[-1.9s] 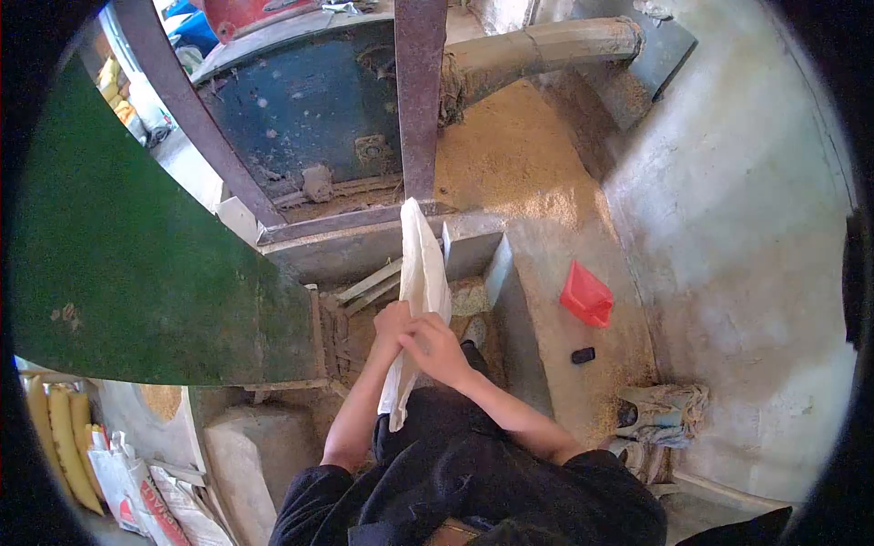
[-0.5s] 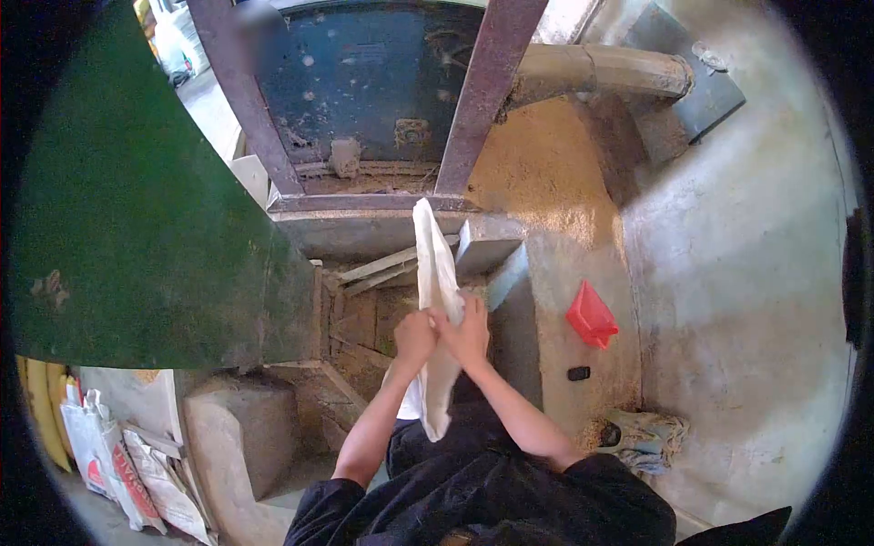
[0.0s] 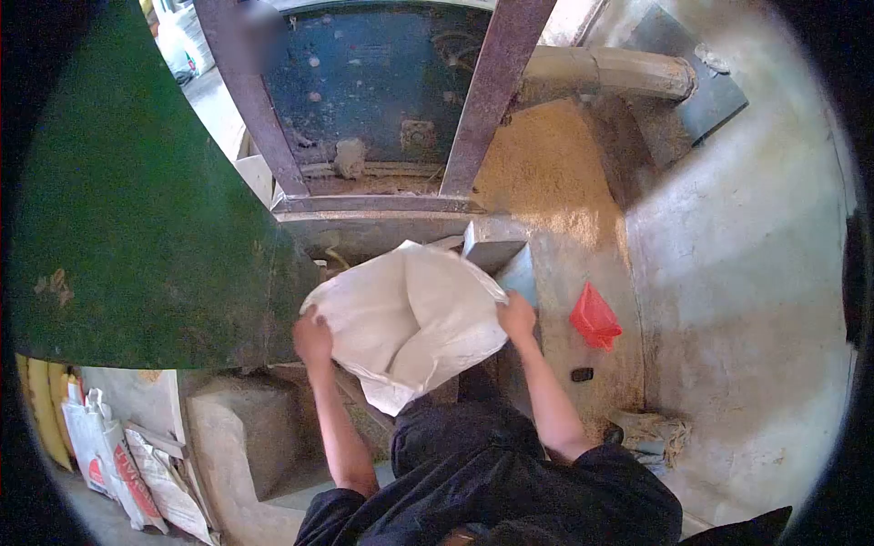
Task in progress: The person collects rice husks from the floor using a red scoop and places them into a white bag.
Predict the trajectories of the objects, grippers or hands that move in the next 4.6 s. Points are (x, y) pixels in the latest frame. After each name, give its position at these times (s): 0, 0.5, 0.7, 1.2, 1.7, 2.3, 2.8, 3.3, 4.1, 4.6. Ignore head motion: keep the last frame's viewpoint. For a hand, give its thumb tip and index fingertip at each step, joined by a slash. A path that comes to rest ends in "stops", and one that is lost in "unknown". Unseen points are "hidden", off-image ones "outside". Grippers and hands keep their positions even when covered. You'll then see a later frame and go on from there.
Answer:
white woven bag: (407, 325) (471, 308) (482, 305) (521, 268) (546, 231) (555, 218) (555, 239) (534, 246) (536, 259) (558, 257)
red plastic scoop: (594, 317) (594, 317) (594, 317) (599, 312) (596, 263) (596, 245) (602, 264) (575, 275) (571, 275) (604, 322)
left hand: (322, 318)/(313, 305) (416, 306)/(416, 265) (427, 290)/(437, 253) (481, 235)/(470, 220) (504, 219)/(506, 196) (526, 215)/(517, 185) (536, 249)/(532, 211) (536, 275)/(537, 235) (535, 284)/(536, 240) (523, 260)/(521, 225)
right hand: (499, 303)/(507, 296) (547, 304)/(545, 303) (532, 356)/(533, 360) (602, 326)/(608, 343) (610, 278)/(614, 281) (614, 248)/(615, 248) (621, 278)/(625, 276) (596, 287)/(600, 280) (595, 299)/(600, 291) (622, 342)/(626, 342)

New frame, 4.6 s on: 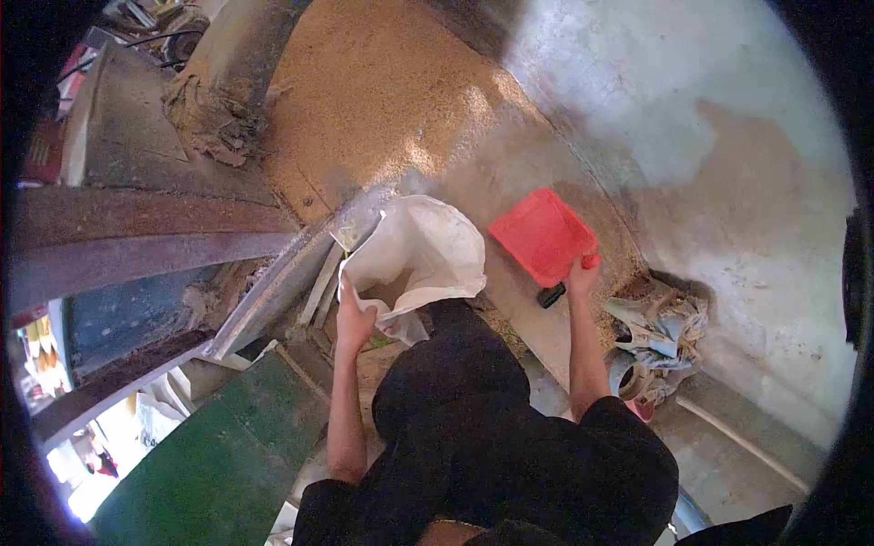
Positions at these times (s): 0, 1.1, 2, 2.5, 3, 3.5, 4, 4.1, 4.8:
white woven bag: (412, 259) (383, 236) (380, 296) (382, 309) (413, 286) (401, 249) (389, 237) (390, 235) (380, 270)
red plastic scoop: (542, 238) (447, 128) (433, 288) (420, 318) (537, 264) (519, 129) (466, 98) (471, 101) (450, 212)
left hand: (371, 308)/(342, 270) (339, 291)/(326, 263) (384, 321)/(357, 285) (386, 334)/(352, 303) (373, 327)/(349, 294) (339, 299)/(340, 270) (346, 291)/(340, 268) (344, 284)/(340, 266) (368, 308)/(343, 272)
right hand: (576, 254)/(581, 249) (483, 137)/(485, 135) (468, 274)/(473, 258) (426, 316)/(421, 306) (571, 278)/(571, 275) (549, 148)/(561, 145) (491, 105)/(501, 100) (501, 111)/(508, 109) (503, 216)/(509, 207)

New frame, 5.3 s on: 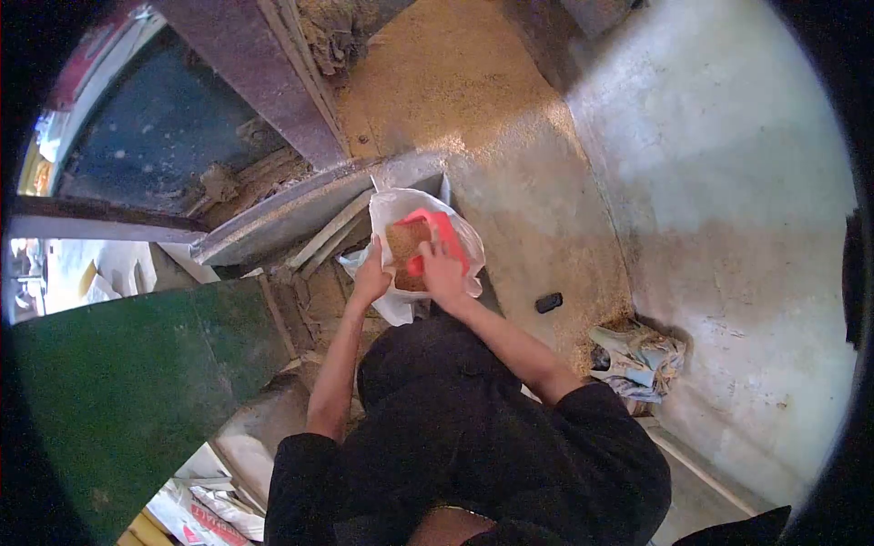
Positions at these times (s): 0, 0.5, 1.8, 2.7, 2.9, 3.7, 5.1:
white woven bag: (407, 259) (389, 265) (405, 218) (379, 247) (388, 269) (372, 260) (384, 206)
red plastic scoop: (434, 240) (450, 232) (473, 131) (441, 234) (420, 251) (450, 234) (439, 117)
left hand: (387, 270)/(374, 233) (368, 281)/(377, 260) (389, 262)/(375, 253) (378, 271)/(364, 243) (371, 279)/(359, 246) (369, 305)/(358, 278) (367, 250)/(360, 232)
right hand: (426, 262)/(427, 249) (486, 244)/(491, 238) (490, 132)/(498, 130) (475, 239)/(476, 227) (428, 276)/(423, 265) (489, 255)/(499, 246) (456, 124)/(472, 114)

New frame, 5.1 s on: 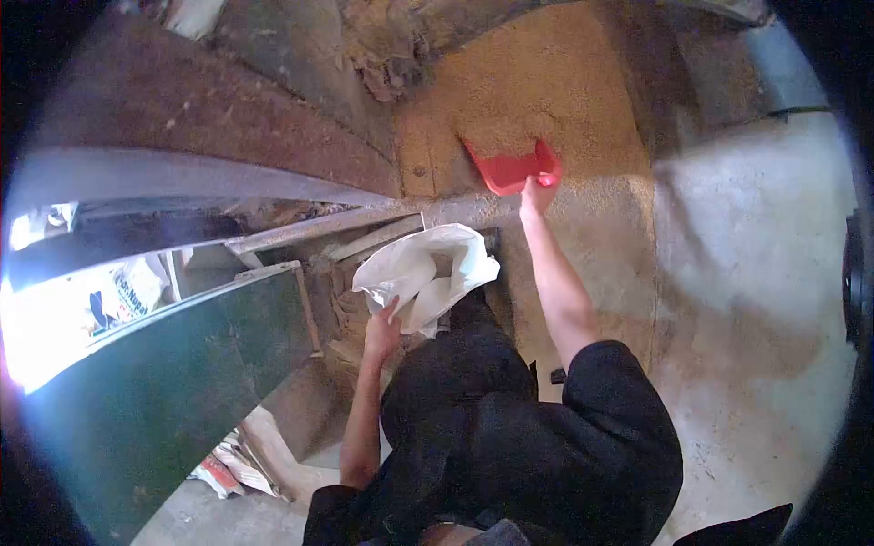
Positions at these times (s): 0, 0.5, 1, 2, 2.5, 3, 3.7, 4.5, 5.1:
white woven bag: (423, 273) (420, 294) (385, 325) (403, 311) (435, 291) (437, 276) (429, 286) (391, 324) (404, 331)
red plastic scoop: (509, 162) (526, 223) (447, 317) (472, 325) (581, 301) (557, 155) (569, 190) (451, 334) (437, 353)
left hand: (397, 319)/(395, 296) (411, 330)/(410, 305) (400, 347)/(376, 320) (405, 360)/(396, 332) (413, 339)/(409, 309) (415, 330)/(407, 298) (403, 332)/(392, 310) (411, 357)/(391, 330) (404, 366)/(390, 337)
right hand: (526, 176)/(547, 167) (553, 252)/(566, 246) (481, 330)/(478, 325) (501, 356)/(510, 350) (595, 329)/(601, 327) (565, 163)/(592, 165) (578, 217)/(592, 214) (474, 354)/(476, 345) (451, 386)/(448, 379)

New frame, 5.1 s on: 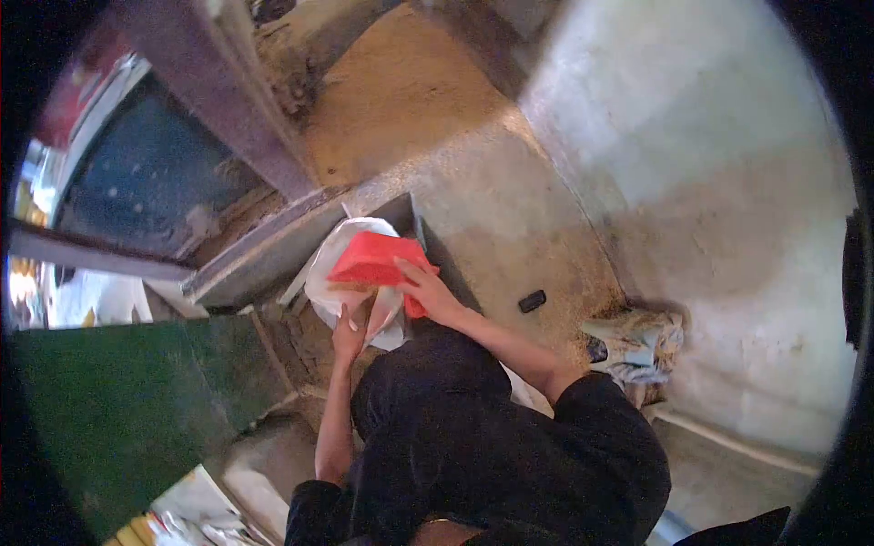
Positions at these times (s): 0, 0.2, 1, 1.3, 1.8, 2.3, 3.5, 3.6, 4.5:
white woven bag: (352, 289) (358, 272) (375, 225) (371, 223) (369, 224) (369, 233) (343, 285) (343, 280) (372, 222)
red plastic scoop: (380, 263) (424, 246) (535, 168) (499, 120) (485, 107) (467, 132) (356, 246) (386, 234) (459, 119)
left hand: (365, 327)/(342, 303) (369, 320)/(349, 292) (355, 265)/(343, 241) (357, 268)/(341, 249) (358, 265)/(342, 247) (364, 277)/(338, 252) (359, 321)/(333, 295) (361, 321)/(337, 294) (366, 262)/(348, 237)
right hand: (409, 299)/(401, 289) (461, 262)/(467, 251) (559, 183)/(563, 181) (521, 118)/(529, 116) (499, 104)/(512, 102) (492, 143)/(500, 139) (390, 271)/(388, 257) (424, 247)/(425, 236) (474, 128)/(494, 123)

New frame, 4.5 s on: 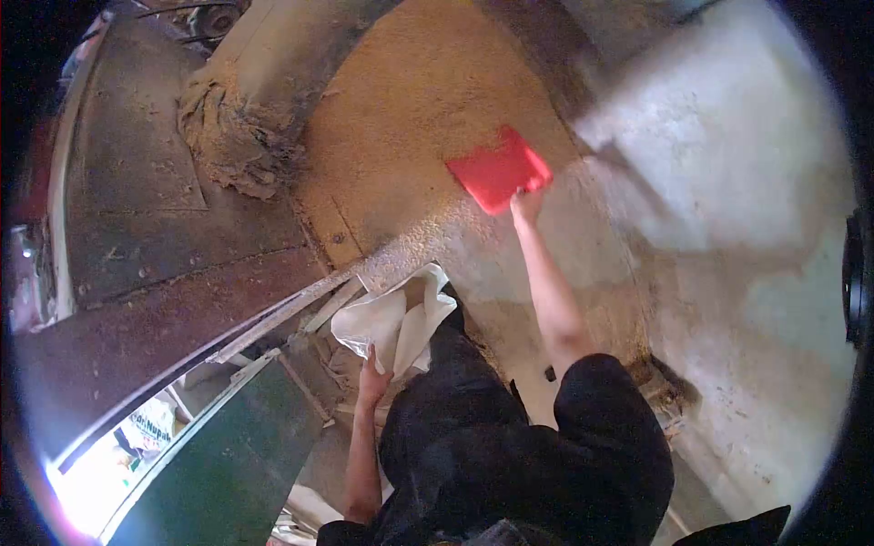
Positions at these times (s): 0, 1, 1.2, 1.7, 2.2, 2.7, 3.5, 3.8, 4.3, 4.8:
white woven bag: (393, 318) (389, 333) (387, 347) (373, 380) (374, 400) (383, 364) (388, 324) (389, 323) (386, 333) (375, 372)
red plastic scoop: (498, 171) (492, 201) (486, 243) (431, 372) (389, 395) (455, 348) (411, 162) (405, 144) (440, 195) (437, 346)
left hand: (391, 371)/(369, 342) (384, 380)/(368, 361) (390, 396)/(372, 375) (403, 407)/(383, 387) (418, 423)/(396, 400) (397, 403)/(382, 379) (392, 382)/(374, 360) (390, 378)/(375, 360) (380, 377)/(376, 369) (394, 391)/(374, 374)
right hand: (518, 189)/(545, 179) (524, 219)/(534, 212) (525, 267)/(534, 256) (461, 373)/(459, 358) (408, 422)/(391, 417) (496, 369)/(505, 358) (418, 162)/(445, 146) (417, 146)/(429, 130) (465, 215)/(476, 206) (475, 362)/(481, 358)

